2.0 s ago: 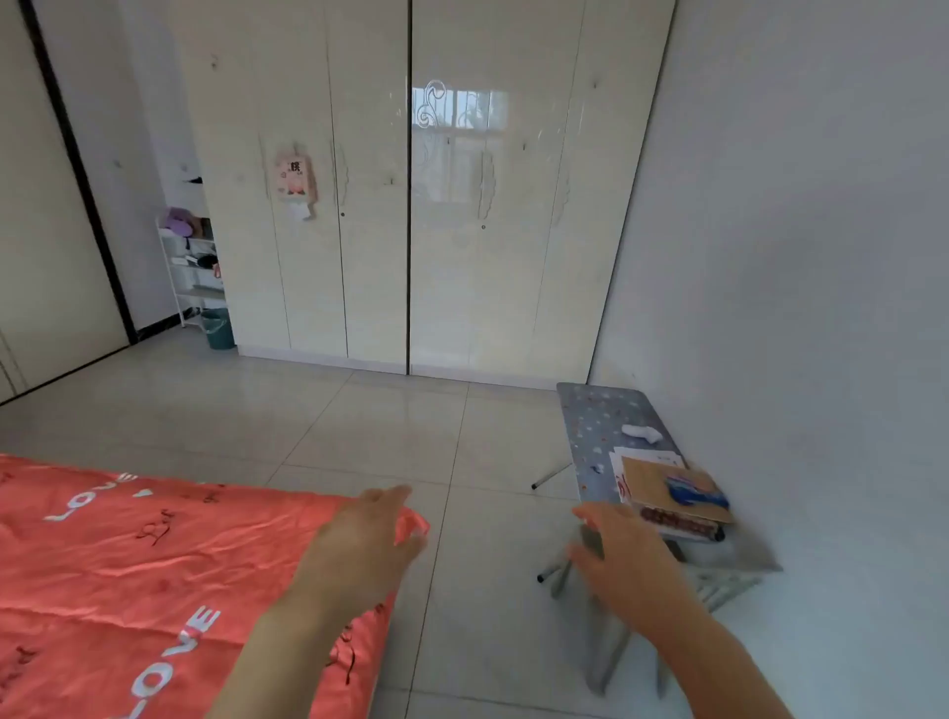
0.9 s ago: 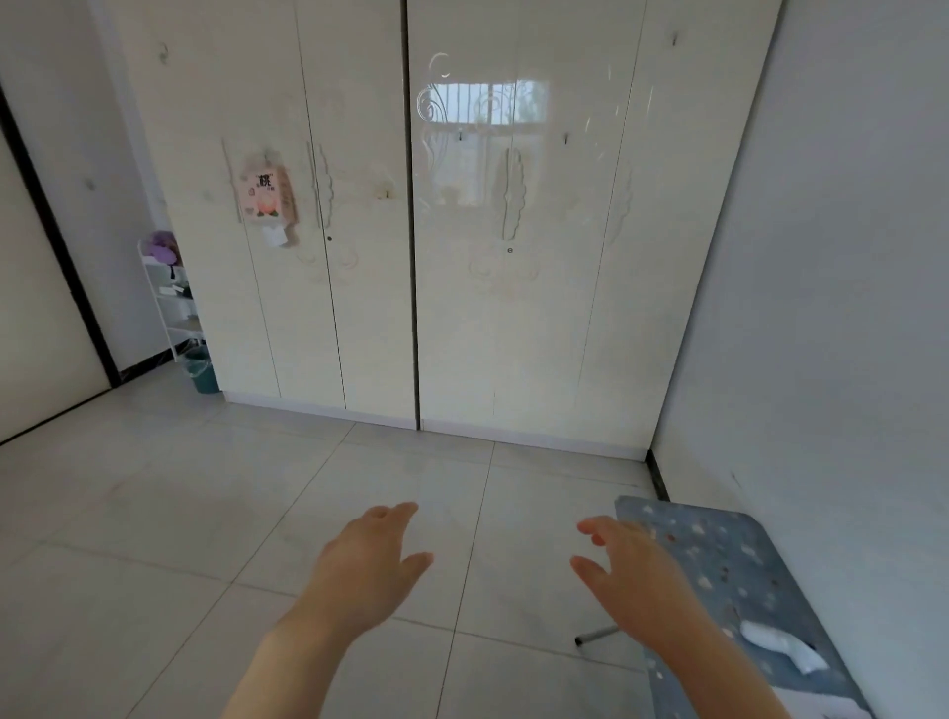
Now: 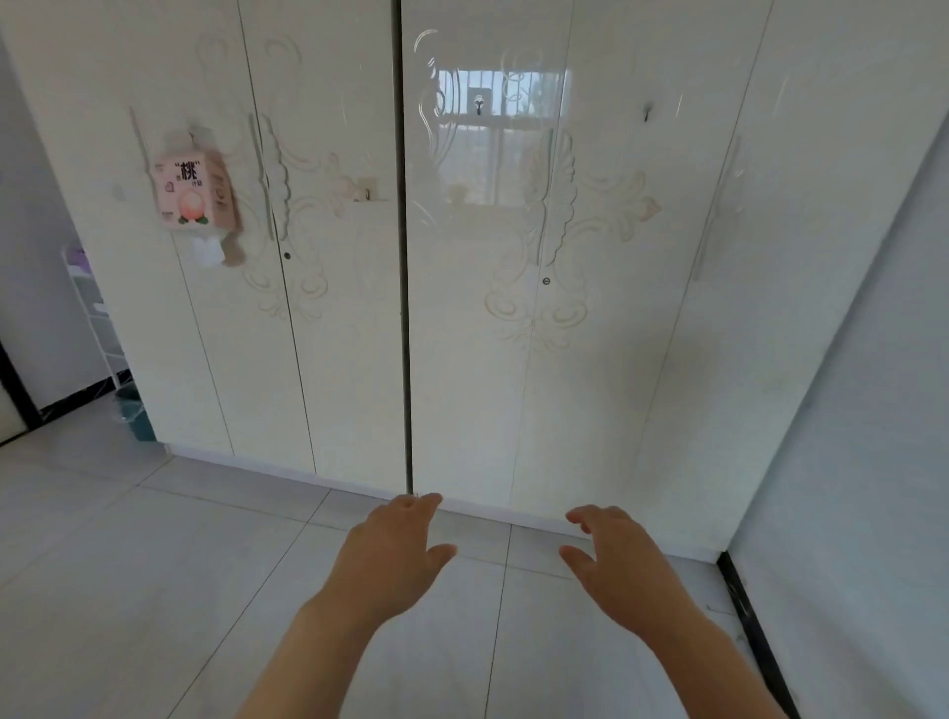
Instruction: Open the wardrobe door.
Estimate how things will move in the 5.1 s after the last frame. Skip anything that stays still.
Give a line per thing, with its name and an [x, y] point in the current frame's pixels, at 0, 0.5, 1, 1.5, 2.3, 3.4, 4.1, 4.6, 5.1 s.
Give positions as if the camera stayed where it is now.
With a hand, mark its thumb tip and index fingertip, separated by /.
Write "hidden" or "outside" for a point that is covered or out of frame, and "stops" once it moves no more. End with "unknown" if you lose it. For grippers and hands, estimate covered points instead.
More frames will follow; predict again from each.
cream wardrobe door with floral pattern: [630, 222] [630, 222] [630, 222] [630, 222] [626, 187] [610, 170] [690, 154] [744, 150] [776, 164]
left hand: [459, 532]/[444, 477] [464, 360]/[455, 337] [478, 295]/[480, 279] [518, 240]/[520, 221] [540, 213]/[548, 191] [561, 204]/[560, 178] [644, 212]/[664, 196] [724, 218]/[736, 182] [771, 242]/[783, 199]
right hand: [557, 541]/[563, 505] [519, 367]/[525, 353] [509, 310]/[518, 300] [531, 248]/[537, 239] [557, 179]/[562, 174] [582, 161]/[585, 149] [671, 167]/[662, 130] [730, 158]/[747, 134] [797, 177]/[812, 148]

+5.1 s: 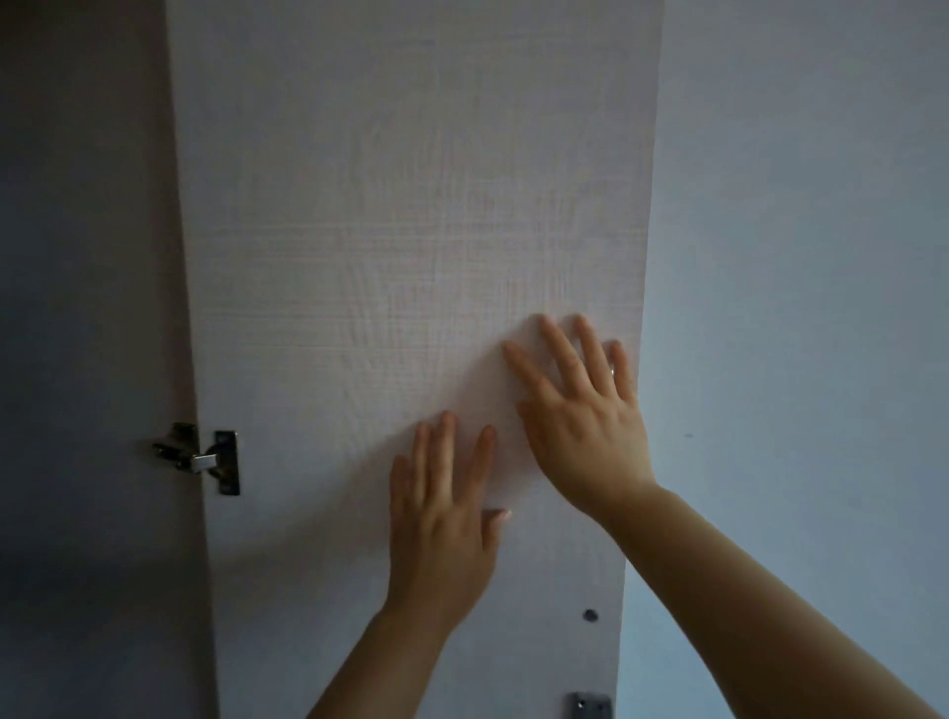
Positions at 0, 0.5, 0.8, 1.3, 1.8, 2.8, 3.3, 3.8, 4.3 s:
cream wardrobe door with floral pattern: [415, 363] [468, 376] [496, 379] [496, 379] [496, 379] hidden hidden hidden hidden
left hand: [500, 511]/[480, 430] [499, 506]/[477, 429] [422, 544]/[391, 478] unknown
right hand: [529, 395]/[518, 342] [531, 396]/[520, 350] [492, 450]/[469, 406] outside unknown

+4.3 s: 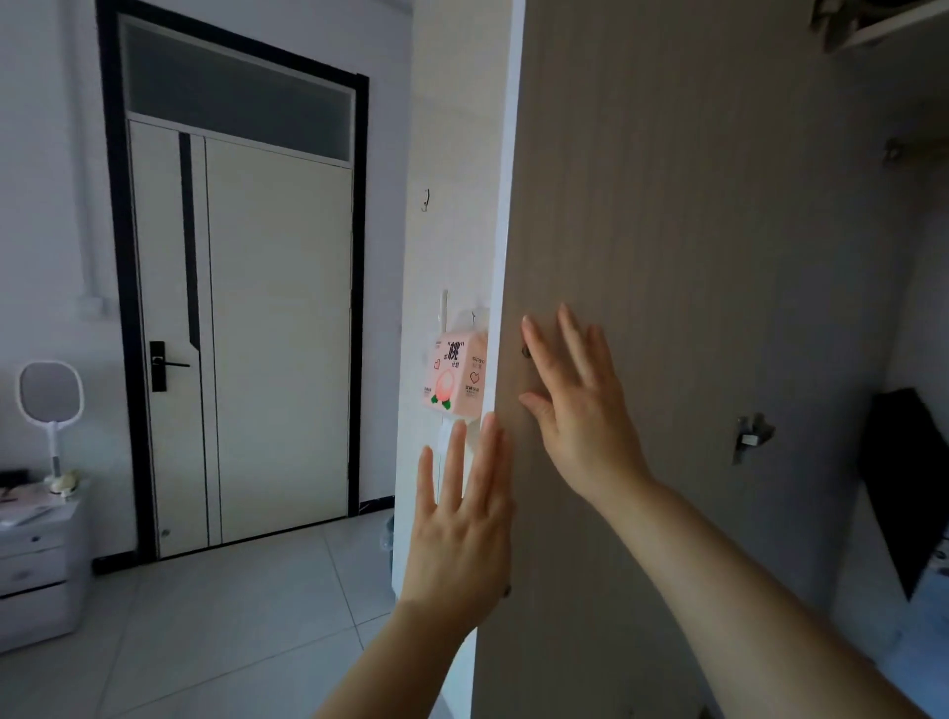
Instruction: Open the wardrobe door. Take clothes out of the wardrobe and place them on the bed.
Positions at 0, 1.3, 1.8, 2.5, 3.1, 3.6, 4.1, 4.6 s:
cream wardrobe door with floral pattern: [623, 385] [713, 414] [713, 414] hidden hidden hidden hidden hidden
left hand: [485, 513]/[493, 434] outside outside outside outside outside outside outside
right hand: [522, 392]/[527, 317] outside outside outside outside outside outside outside

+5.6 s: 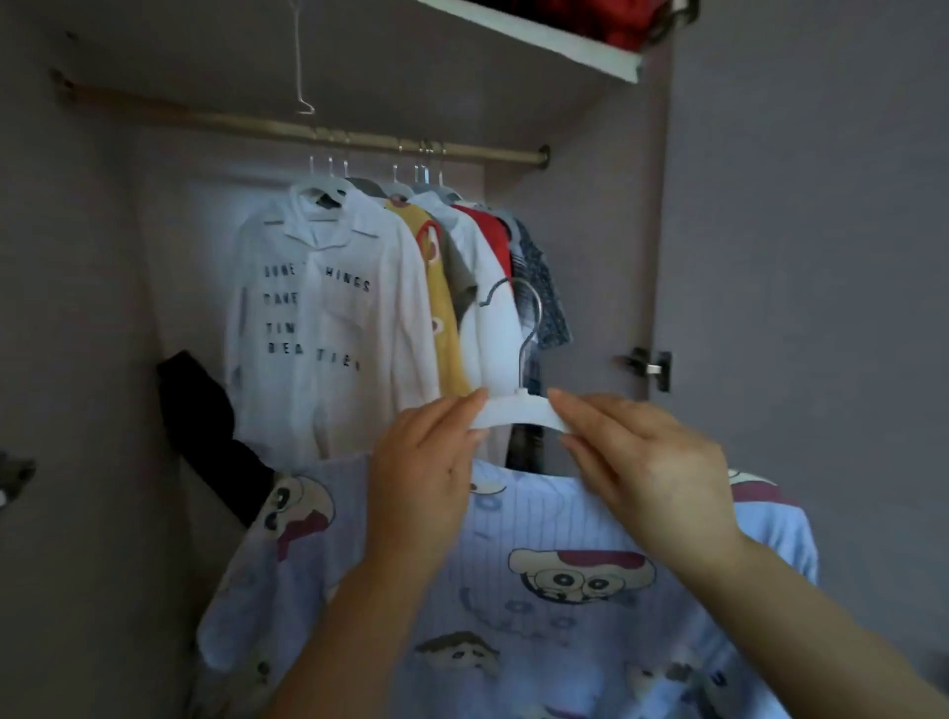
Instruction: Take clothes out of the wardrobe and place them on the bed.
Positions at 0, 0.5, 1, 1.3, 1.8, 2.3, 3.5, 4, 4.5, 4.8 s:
left hand: [472, 423]/[473, 387] outside unknown

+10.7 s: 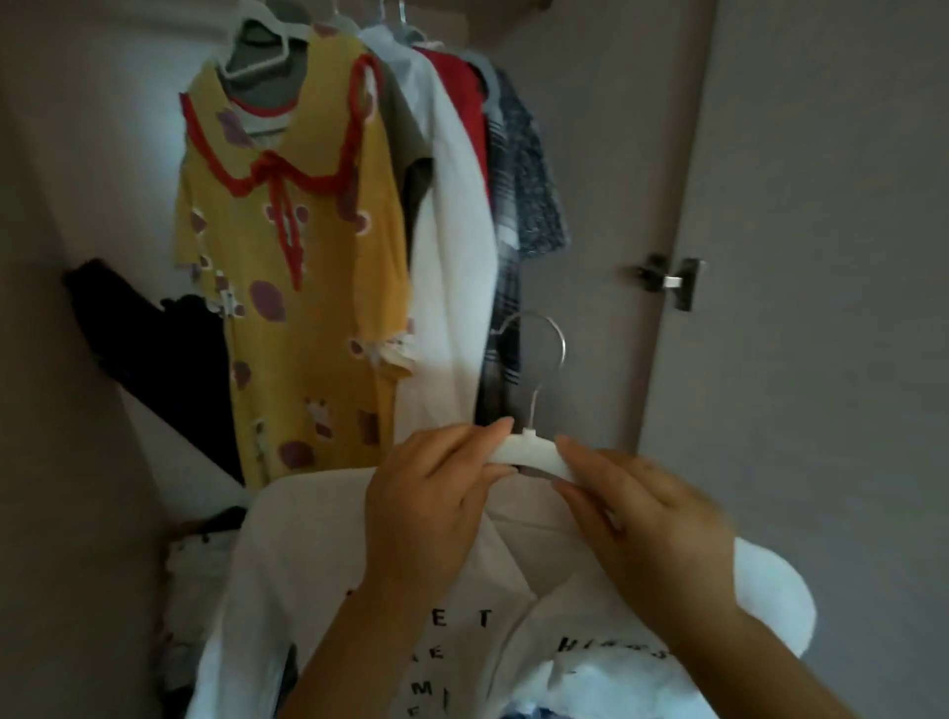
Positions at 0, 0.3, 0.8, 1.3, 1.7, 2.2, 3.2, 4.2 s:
white lettered shirt on hanger: [512, 630] outside hidden hidden hidden hidden hidden hidden
left hand: [504, 447]/[499, 414] [901, 657]/[872, 581] unknown
right hand: [567, 475]/[560, 435] outside unknown

